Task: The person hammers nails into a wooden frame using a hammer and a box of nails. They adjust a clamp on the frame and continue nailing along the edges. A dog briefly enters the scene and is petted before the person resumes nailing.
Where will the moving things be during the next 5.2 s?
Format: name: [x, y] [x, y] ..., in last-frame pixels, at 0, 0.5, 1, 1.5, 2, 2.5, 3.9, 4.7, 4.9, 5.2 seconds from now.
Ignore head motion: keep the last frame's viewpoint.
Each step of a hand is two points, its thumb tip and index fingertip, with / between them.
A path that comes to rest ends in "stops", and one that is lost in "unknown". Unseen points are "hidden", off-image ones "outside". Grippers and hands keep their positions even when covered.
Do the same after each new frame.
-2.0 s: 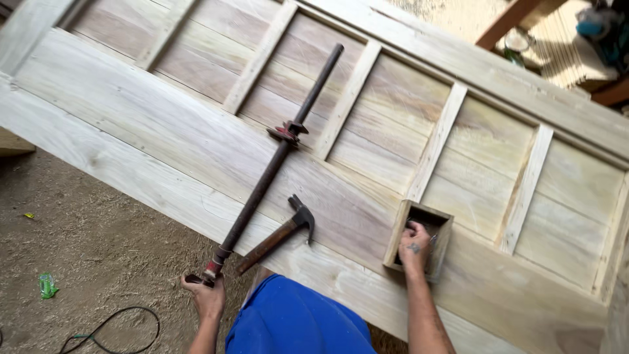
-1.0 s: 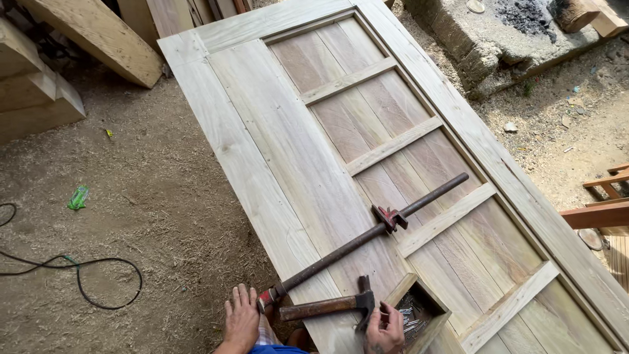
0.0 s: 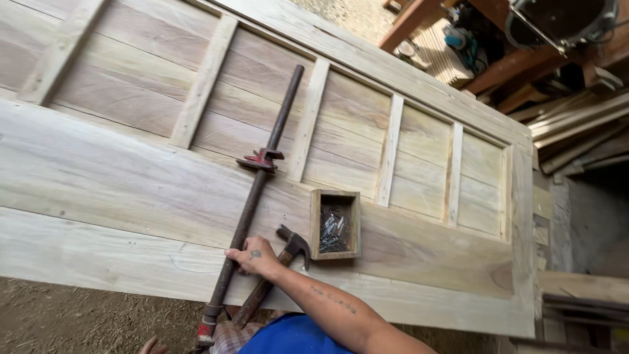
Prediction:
pipe clamp with red jaws: [253, 201] [256, 196] [251, 172] [406, 219] [445, 238] [434, 239] [432, 237] [429, 228] [428, 232] [426, 239]
left hand: [167, 308]/[166, 312] [221, 333]/[192, 306] [227, 337]/[206, 308] [382, 350]/[368, 323] [439, 352]/[420, 326] [434, 351]/[404, 328] outside/[390, 352] [397, 324]/[382, 319] [393, 325]/[373, 318] [388, 332]/[362, 326]
right hand: [228, 252]/[240, 259] [224, 243]/[242, 256] [238, 252]/[247, 259] [392, 273]/[395, 278] [431, 275]/[434, 281] [428, 274]/[434, 270] [423, 254]/[445, 232] [433, 253]/[448, 236] stops

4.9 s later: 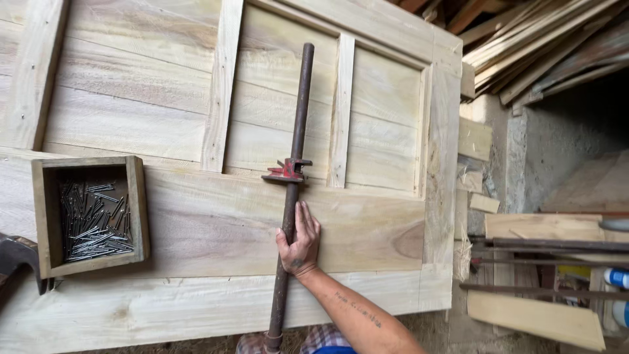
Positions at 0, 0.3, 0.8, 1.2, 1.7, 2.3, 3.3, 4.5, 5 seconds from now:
pipe clamp with red jaws: [292, 197] [291, 206] [284, 215] [279, 215] [284, 214] [285, 201] stops
claw hammer: [12, 260] [12, 260] [12, 260] [12, 260] [12, 260] outside outside outside outside
wooden box of nails: [91, 215] [91, 215] [91, 215] [91, 215] [91, 215] [91, 215] [12, 202] outside outside
left hand: [255, 319]/[240, 309] [255, 326]/[224, 321] outside outside outside outside outside outside outside
right hand: [280, 231]/[300, 203] [283, 232]/[304, 204] [280, 233]/[302, 205] [275, 230]/[294, 201] [272, 232]/[291, 203] [276, 225]/[288, 200] outside/[38, 197] outside outside

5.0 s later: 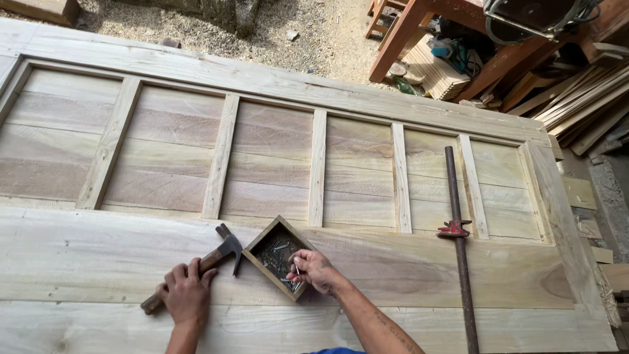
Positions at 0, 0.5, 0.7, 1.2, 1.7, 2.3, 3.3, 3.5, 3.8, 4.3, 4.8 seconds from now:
claw hammer: [199, 268] [295, 312] [334, 321] [375, 325] [376, 311] [393, 288] [416, 235] [418, 239] [415, 260] [409, 247] [411, 249]
small bunch of nails: [297, 267] [329, 307] [363, 319] [413, 329] [413, 309] [418, 268] [425, 244] [439, 275] [456, 276] [469, 284] [472, 293]
left hand: [214, 271]/[198, 263] [324, 316]/[319, 315] [372, 322]/[368, 316] [417, 329]/[409, 327] [409, 314]/[406, 322] [424, 286]/[416, 293] [446, 241]/[429, 222] [443, 240]/[430, 223] [441, 257]/[430, 244] [436, 256]/[426, 249] [434, 268]/[422, 263]
right hand: [295, 259]/[291, 263] [336, 296]/[334, 307] [366, 308]/[357, 320] [424, 307]/[393, 332] [427, 299]/[401, 319] [419, 272]/[415, 270] [424, 242]/[421, 246] [444, 265]/[438, 263] [466, 277]/[458, 271] [477, 282]/[471, 277] [478, 286]/[470, 287]

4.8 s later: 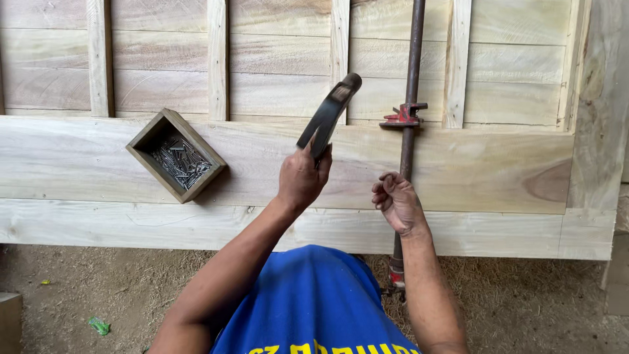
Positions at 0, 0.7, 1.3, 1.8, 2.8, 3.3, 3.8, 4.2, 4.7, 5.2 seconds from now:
claw hammer: [319, 136] [225, 269] [227, 223] [243, 226] [236, 232] [253, 237] [294, 219] [312, 227] [320, 197] [299, 198]
small bunch of nails: [380, 187] [299, 202] [273, 198] [304, 202] [351, 205] [356, 199] [339, 203] [342, 201] [339, 205] hidden
left hand: [323, 159]/[314, 153] [232, 276]/[229, 273] [234, 237]/[221, 198] [247, 243]/[243, 222] [245, 248]/[239, 240] [256, 254]/[250, 241] [298, 235]/[293, 224] [315, 236]/[308, 221] [316, 229]/[308, 203] [323, 225]/[310, 220]
right hand: [389, 178]/[381, 179] [301, 201]/[298, 198] [274, 200]/[275, 195] [310, 197]/[303, 198] [353, 210]/[353, 203] [358, 204]/[358, 198] [337, 205]/[338, 202] [339, 200]/[339, 199] [342, 206]/[342, 198] [351, 204]/[352, 189]

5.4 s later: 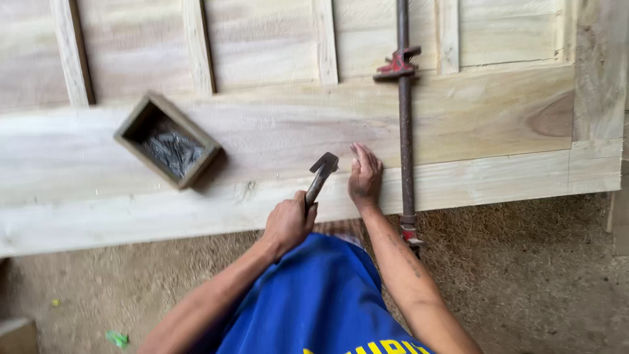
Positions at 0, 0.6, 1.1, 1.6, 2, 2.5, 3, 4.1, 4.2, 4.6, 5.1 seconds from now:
claw hammer: [312, 194] [298, 187] [306, 195] [203, 229] [201, 226] [219, 211] [296, 140] [305, 90] [328, 133] [321, 141] [274, 200]
single steel nail: hidden hidden hidden hidden hidden [294, 113] [334, 104] [349, 98] hidden hidden hidden
left hand: [318, 200]/[308, 193] [321, 194]/[316, 191] [303, 207]/[295, 204] [206, 239]/[199, 239] [200, 238]/[195, 235] [225, 222]/[220, 228] [309, 145]/[298, 157] [342, 111]/[330, 106] [335, 138]/[323, 138] [332, 152]/[323, 157] [279, 213]/[269, 215]
right hand: [356, 156]/[355, 140] [358, 154]/[357, 139] [363, 154]/[363, 140] [181, 163]/[180, 153] [169, 163]/[172, 155] [312, 121]/[312, 110] [337, 116]/[337, 112] [359, 105]/[355, 91] [361, 106]/[356, 91] [364, 107]/[359, 94] [327, 114]/[328, 102]

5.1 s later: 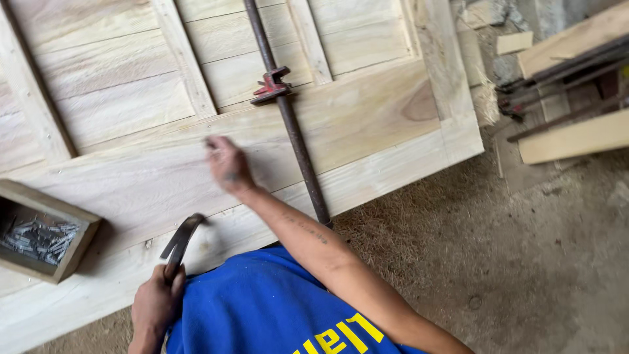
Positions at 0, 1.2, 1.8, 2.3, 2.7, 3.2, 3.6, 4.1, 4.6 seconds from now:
claw hammer: [175, 258] [106, 323] [112, 321] [190, 256] [299, 277] [298, 274] [306, 242] [345, 137] [349, 88]
wooden box of nails: [41, 231] [168, 157] stops
few steel nails: hidden hidden [190, 167] [235, 247] [324, 259] [324, 268] [331, 199] [332, 76] [336, 81]
left hand: [183, 269]/[174, 275] [110, 336]/[104, 337] [118, 330]/[117, 330] [213, 267]/[212, 262] [320, 285]/[320, 284] [316, 278]/[317, 279] [324, 238]/[323, 242] [356, 133]/[327, 126] [358, 87]/[331, 63]
right hand: [203, 153]/[200, 141] [178, 186]/[188, 167] [186, 157]/[187, 157] [241, 246]/[240, 244] [330, 258]/[323, 254] [322, 269]/[319, 272] [336, 192]/[330, 195] [334, 76]/[333, 72] [336, 81]/[335, 80]

